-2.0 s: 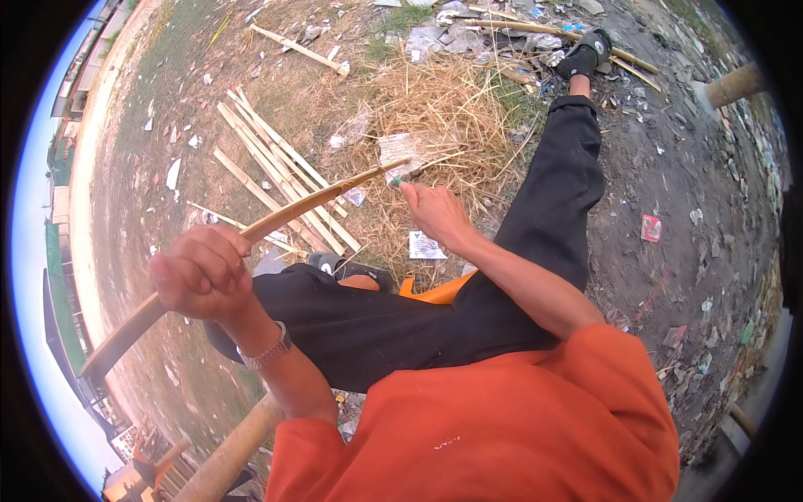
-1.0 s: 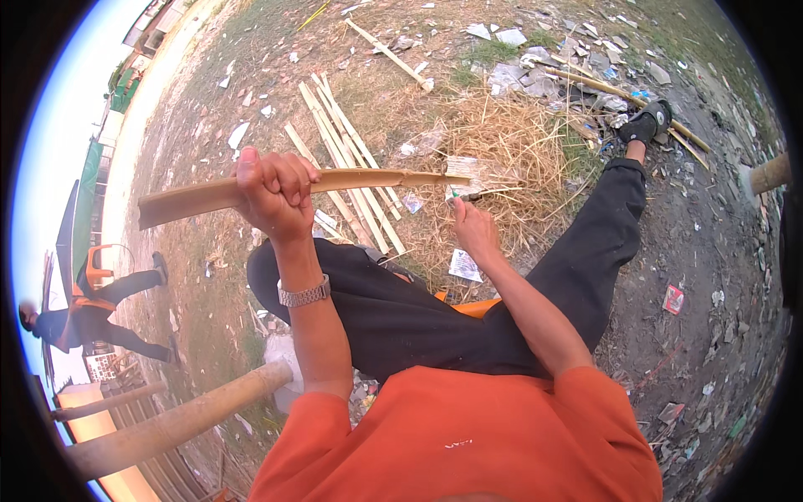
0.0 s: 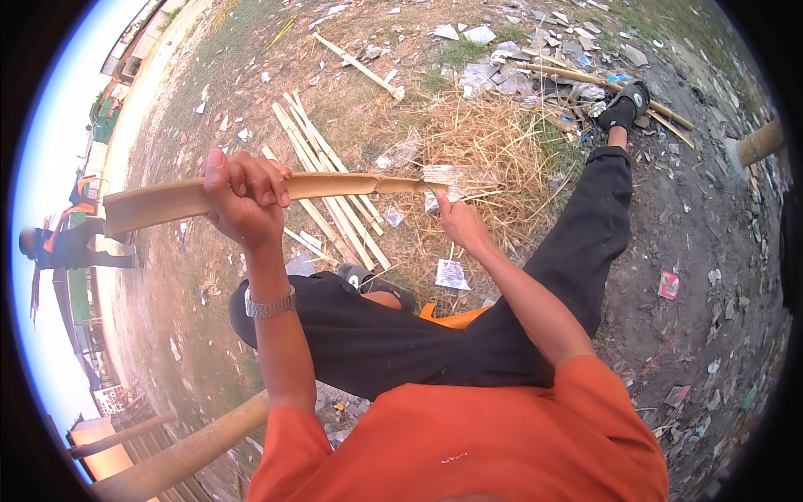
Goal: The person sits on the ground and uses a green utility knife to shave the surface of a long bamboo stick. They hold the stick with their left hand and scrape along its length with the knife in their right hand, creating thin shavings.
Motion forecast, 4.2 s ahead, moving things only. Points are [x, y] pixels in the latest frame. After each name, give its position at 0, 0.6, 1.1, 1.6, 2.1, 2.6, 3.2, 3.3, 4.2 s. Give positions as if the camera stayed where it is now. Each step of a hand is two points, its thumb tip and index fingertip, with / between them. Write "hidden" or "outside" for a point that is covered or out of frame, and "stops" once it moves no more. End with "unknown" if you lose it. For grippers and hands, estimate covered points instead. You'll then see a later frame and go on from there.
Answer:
long split bamboo stick: [304, 186] [302, 195] [290, 198] [298, 202] [288, 198] [308, 210] [321, 212] [322, 215] [313, 214]
green utility knife: [437, 192] [448, 195] [431, 193] [448, 196] [450, 191] [413, 205] [405, 203] [410, 206] [433, 205]
left hand: [208, 156]/[236, 191] [204, 184]/[235, 224] [195, 178]/[222, 210] [207, 181]/[235, 215] [192, 178]/[225, 208] [206, 200]/[229, 243] [215, 208]/[228, 245] [217, 211]/[232, 248] [212, 202]/[234, 242]
right hand: [439, 195]/[451, 223] [450, 196]/[460, 223] [434, 196]/[447, 218] [450, 199]/[458, 220] [454, 192]/[464, 218] [415, 212]/[432, 244] [412, 211]/[429, 252] [416, 211]/[430, 249] [434, 209]/[444, 242]

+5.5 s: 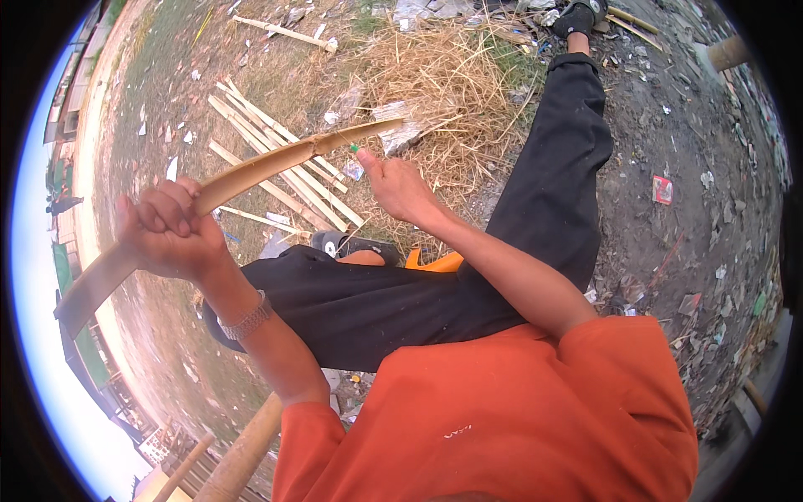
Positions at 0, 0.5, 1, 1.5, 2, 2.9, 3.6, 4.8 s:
long split bamboo stick: [245, 174] [256, 183] [255, 189] [257, 179] [255, 181] [259, 186] [258, 185] [259, 174]
green utility knife: [354, 148] [366, 145] [375, 145] [388, 137] [399, 128] [381, 144] [381, 148] [406, 139]
left hand: [122, 203]/[156, 236] [117, 223]/[168, 238] [118, 219]/[164, 240] [120, 213]/[167, 238] [118, 217]/[172, 250] [144, 231]/[178, 265] [146, 220]/[181, 257] [133, 223]/[174, 255]
right hand: [362, 153]/[386, 197] [373, 150]/[389, 188] [384, 146]/[404, 177] [394, 145]/[410, 166] [402, 129]/[417, 143] [385, 146]/[408, 185] [385, 153]/[407, 189] [407, 141]/[418, 167]

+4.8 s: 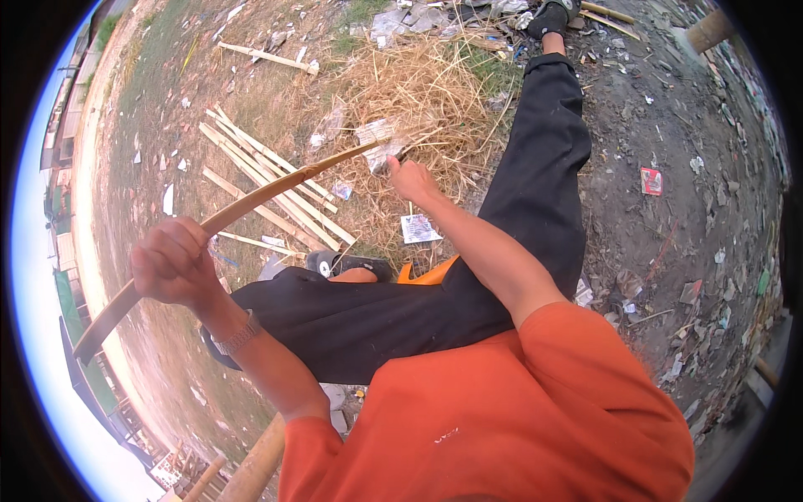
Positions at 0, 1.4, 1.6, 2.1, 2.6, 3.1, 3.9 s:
long split bamboo stick: [243, 205] [228, 219] stops
green utility knife: [389, 157] [370, 172] [356, 172] [354, 177] [369, 169] [379, 169] [383, 158]
left hand: [133, 254]/[172, 282] [139, 257]/[172, 288] [140, 262]/[171, 286] stops
right hand: [390, 158]/[403, 183] [372, 172]/[399, 208] [361, 174]/[387, 208] [359, 177]/[385, 210] [372, 169]/[395, 204] [382, 168]/[402, 199] [389, 161]/[404, 182]

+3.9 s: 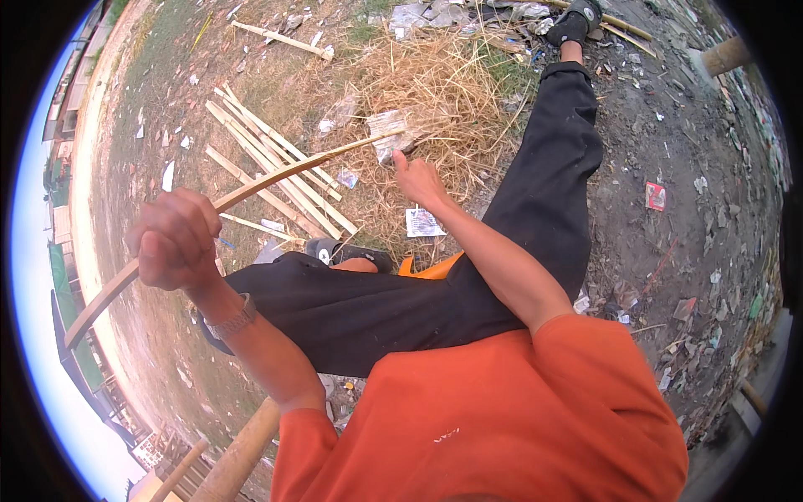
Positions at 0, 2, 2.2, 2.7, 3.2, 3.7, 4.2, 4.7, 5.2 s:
long split bamboo stick: [243, 192] [248, 195] [248, 192] [242, 181] [245, 177] [245, 179] [240, 182] [242, 182] [248, 174]
green utility knife: [394, 149] [386, 159] [377, 157] [384, 153] [388, 149] [402, 146] [404, 134] [364, 149] [366, 148]
left hand: [145, 237]/[173, 266] [157, 245]/[178, 265] [154, 235]/[181, 261] [131, 213]/[160, 247] [127, 204]/[154, 242] [126, 211]/[155, 246] [116, 218]/[153, 247] [106, 219]/[159, 239] [110, 202]/[156, 239]
right hand: [400, 152]/[412, 175] [389, 161]/[407, 198] [383, 159]/[398, 193] [386, 158]/[398, 189] [392, 152]/[402, 179] [406, 147]/[416, 163] [405, 134]/[420, 149] [365, 152]/[373, 178] [370, 154]/[380, 183]

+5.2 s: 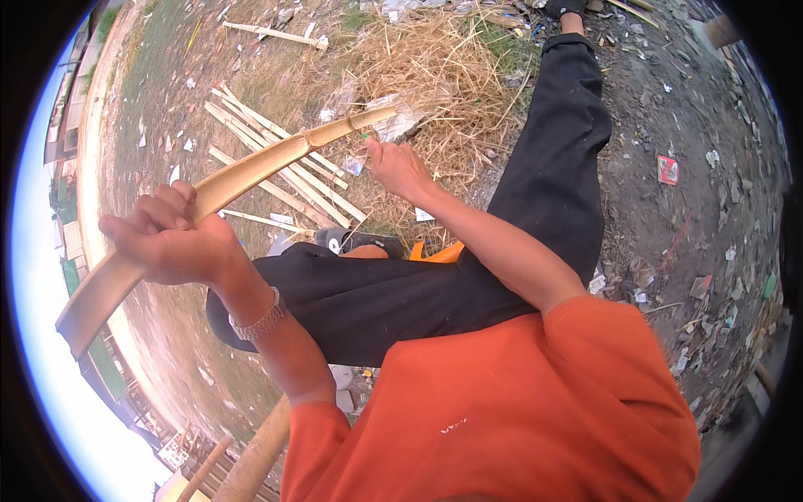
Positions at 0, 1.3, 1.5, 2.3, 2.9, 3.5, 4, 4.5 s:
green utility knife: [365, 136] [382, 124] [394, 122] [410, 113] [366, 132] [373, 131] [384, 132] [388, 124]
right hand: [369, 141]/[382, 170] [388, 126]/[400, 146] [396, 125]/[408, 141] [411, 113]/[431, 128] [369, 139]/[387, 160] [376, 133]/[393, 158] [385, 133]/[400, 158] [394, 128]/[407, 151]

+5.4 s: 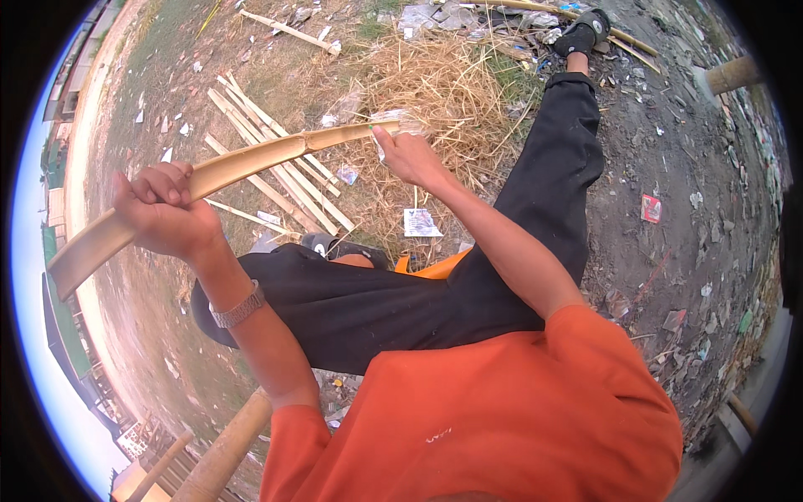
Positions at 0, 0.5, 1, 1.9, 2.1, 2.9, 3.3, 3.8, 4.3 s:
green utility knife: [374, 127] [376, 142] [375, 140] [402, 132] [405, 135] [360, 137] [369, 138] [405, 147] [389, 138]
left hand: [118, 178]/[148, 209] [119, 181]/[159, 211] [119, 177]/[157, 209] [121, 174]/[157, 213] [120, 175]/[155, 217] [104, 225]/[160, 218] [109, 231]/[165, 224] [114, 225]/[166, 218] [110, 213]/[170, 207]
right hand: [380, 130]/[399, 165] [376, 145]/[388, 176] [383, 144]/[396, 170] [404, 134]/[415, 151] [407, 135]/[418, 149] [373, 141]/[392, 173] [374, 141]/[391, 176] [407, 148]/[420, 170] [393, 141]/[405, 170]

